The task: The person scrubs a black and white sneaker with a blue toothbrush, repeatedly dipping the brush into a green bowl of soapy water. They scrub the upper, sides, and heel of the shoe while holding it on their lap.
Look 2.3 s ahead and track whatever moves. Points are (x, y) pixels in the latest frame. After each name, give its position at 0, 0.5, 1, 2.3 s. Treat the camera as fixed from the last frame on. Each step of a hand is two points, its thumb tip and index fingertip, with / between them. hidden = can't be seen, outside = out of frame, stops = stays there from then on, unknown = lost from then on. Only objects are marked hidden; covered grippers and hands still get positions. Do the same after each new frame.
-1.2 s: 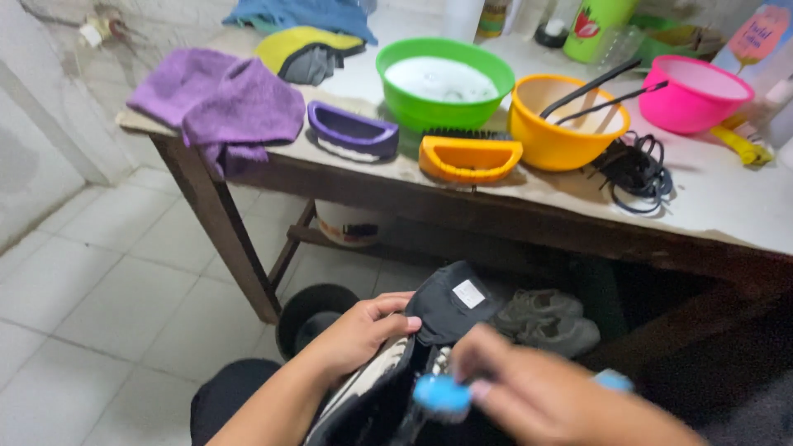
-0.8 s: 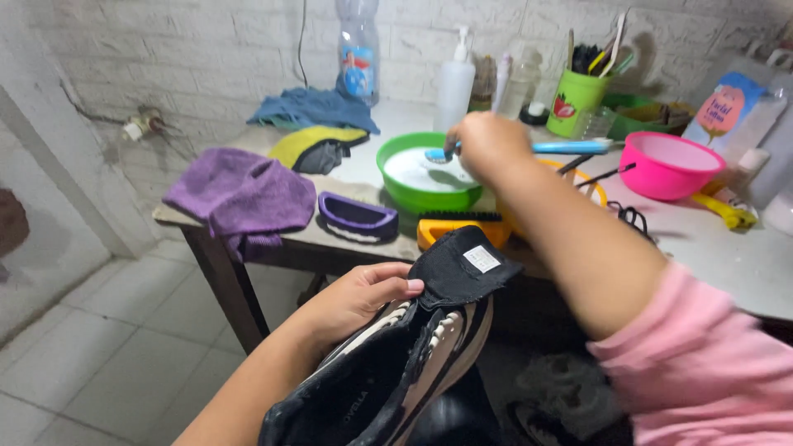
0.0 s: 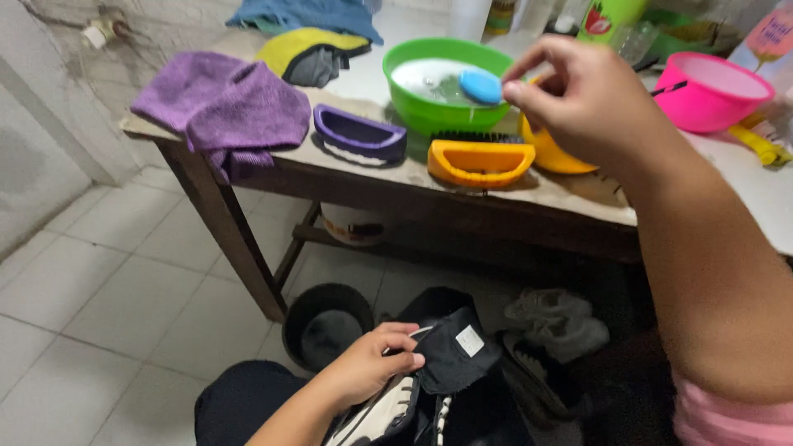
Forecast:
black and white sneaker: (415, 390) (415, 402) (405, 413) (391, 423)
blue toothbrush: (545, 97) (550, 324) (554, 324) (466, 316)
left hand: (424, 358)/(417, 366) (424, 355)/(421, 371) (416, 346)/(417, 371) (413, 341)/(413, 360)
right hand: (502, 100)/(505, 102) (482, 345)/(490, 350) (484, 340)/(495, 350) (440, 332)/(447, 341)

